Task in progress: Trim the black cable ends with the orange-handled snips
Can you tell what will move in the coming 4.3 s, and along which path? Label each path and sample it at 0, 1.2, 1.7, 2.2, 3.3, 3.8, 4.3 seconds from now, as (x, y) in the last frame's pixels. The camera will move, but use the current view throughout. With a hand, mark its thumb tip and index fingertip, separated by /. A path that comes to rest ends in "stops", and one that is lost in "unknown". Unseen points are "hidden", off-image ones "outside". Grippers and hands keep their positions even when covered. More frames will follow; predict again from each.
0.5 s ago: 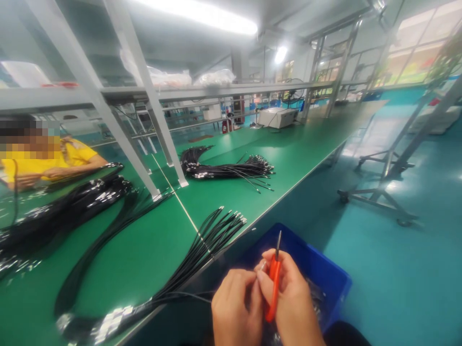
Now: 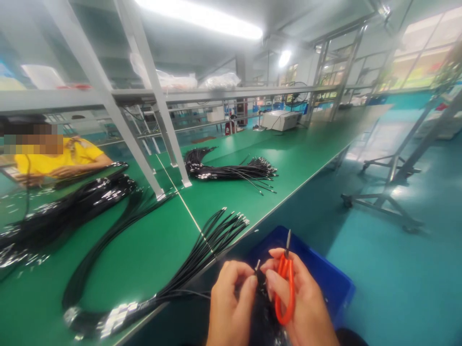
orange-handled snips: (285, 279) (278, 289) (280, 296) (283, 303) hidden hidden (317, 294)
black cable: (195, 293) (191, 295) (184, 294) stops
left hand: (253, 274)/(256, 282) (251, 275)/(252, 286) (247, 272)/(246, 279) (247, 275)/(246, 283) (252, 273)/(255, 285) (255, 277)/(256, 286) (253, 276)/(259, 283)
right hand: (265, 266)/(272, 254) (261, 276)/(265, 261) unknown

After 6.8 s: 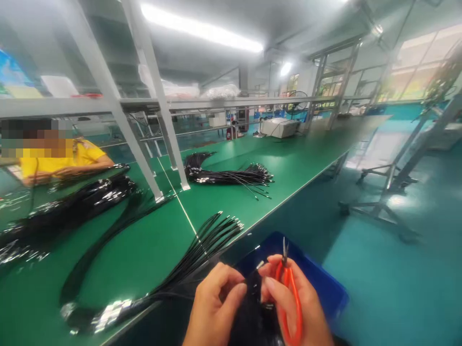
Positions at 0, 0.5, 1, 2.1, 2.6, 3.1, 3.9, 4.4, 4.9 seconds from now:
orange-handled snips: (288, 290) (285, 290) (275, 293) (273, 285) (272, 283) (271, 279) (260, 291) (260, 310) (252, 305)
black cable: (182, 299) (183, 298) (183, 296) (177, 296) (171, 295) stops
left hand: (243, 282)/(244, 292) (245, 292)/(243, 304) (255, 270)/(252, 279) (239, 260)/(238, 270) (233, 269)/(238, 267) (245, 279)/(243, 288) (244, 281)/(241, 284) (233, 269)/(231, 270) (238, 276)/(239, 279)
right hand: (264, 274)/(271, 262) (264, 267)/(271, 261) (255, 268)/(259, 263) (254, 268)/(258, 262) (253, 267)/(256, 261) (248, 257)/(254, 252) (246, 269)/(246, 270) (245, 308)/(241, 291) (232, 302)/(234, 310)

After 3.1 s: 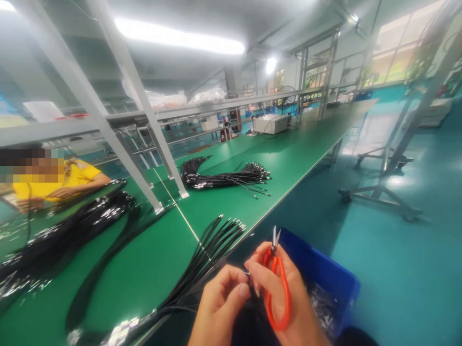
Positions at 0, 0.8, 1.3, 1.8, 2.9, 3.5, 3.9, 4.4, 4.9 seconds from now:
orange-handled snips: (276, 279) (266, 292) (269, 311) (261, 308) (265, 309) (269, 303) (276, 279) (275, 293) (273, 288)
left hand: (251, 282)/(250, 291) (250, 284)/(248, 287) (238, 273)/(237, 274) (244, 279)/(246, 283) (244, 275)/(247, 279) (247, 273)/(251, 278) (251, 277)/(253, 284) (244, 273)/(242, 279) (244, 276)/(245, 282)
right hand: (250, 259)/(256, 252) (251, 271)/(251, 273) (254, 311)/(248, 294) (240, 307)/(244, 315) (244, 315)/(252, 322) (243, 310)/(259, 320) (255, 268)/(264, 257) (249, 296)/(256, 283) unknown

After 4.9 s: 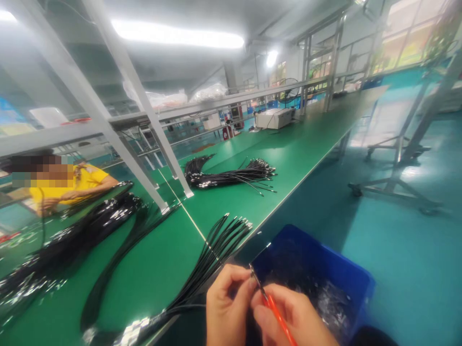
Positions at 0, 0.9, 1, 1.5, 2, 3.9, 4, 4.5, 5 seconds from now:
orange-handled snips: (283, 288) (280, 278) (277, 279) (283, 280) (280, 284) hidden hidden (299, 304) (314, 293)
black cable: (191, 307) (194, 310) (195, 309) (190, 308) (192, 311) (190, 307) (191, 307) (192, 306) (206, 307)
left hand: (252, 276)/(254, 282) (260, 280)/(263, 290) (260, 280)/(263, 292) (260, 280)/(261, 286) (260, 280)/(263, 289) (261, 280)/(264, 288) (260, 278)/(263, 286) (260, 280)/(262, 290) (274, 283)/(279, 288)

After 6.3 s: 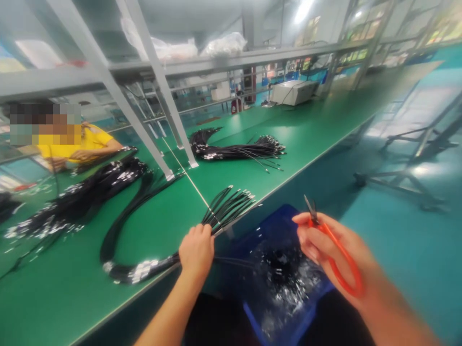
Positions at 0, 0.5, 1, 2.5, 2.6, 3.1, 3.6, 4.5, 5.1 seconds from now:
orange-handled snips: (331, 246) (326, 243) (323, 242) (303, 252) (304, 256) (295, 251) (286, 254) (286, 251) (283, 249)
black cable: hidden (204, 231) (223, 259) (202, 262) (202, 263) (202, 263) (201, 264) (197, 264) (194, 264)
left hand: (210, 234)/(211, 235) (215, 232)/(216, 234) (233, 260)/(227, 274) (259, 244)/(259, 248) (264, 249)/(257, 254) (271, 254)/(260, 259) (258, 246)/(255, 254) (256, 235)/(253, 245) (254, 246)/(257, 243)
right hand: (303, 228)/(298, 222) (300, 226)/(297, 220) (298, 223)/(296, 220) (280, 237)/(283, 229) (278, 238)/(282, 229) (271, 234)/(279, 228) (264, 238)/(268, 234) (264, 237)/(267, 235) (262, 234)/(266, 232)

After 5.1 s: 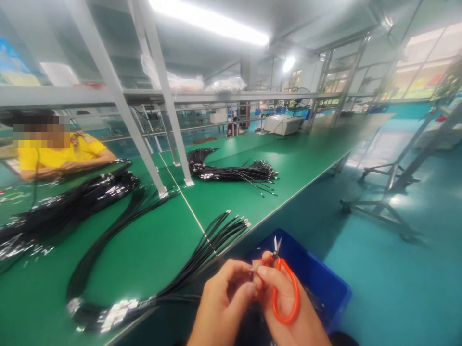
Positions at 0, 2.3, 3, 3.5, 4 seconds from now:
orange-handled snips: (282, 282) (257, 304) (265, 308) (264, 303) hidden
left hand: (250, 277)/(253, 273) (241, 271)/(243, 276) (240, 267)/(242, 270) (241, 272)/(246, 277) (246, 269)/(250, 272)
right hand: (260, 263)/(263, 261) (233, 293)/(237, 308) (243, 315)/(249, 320) (235, 298)/(249, 313) unknown

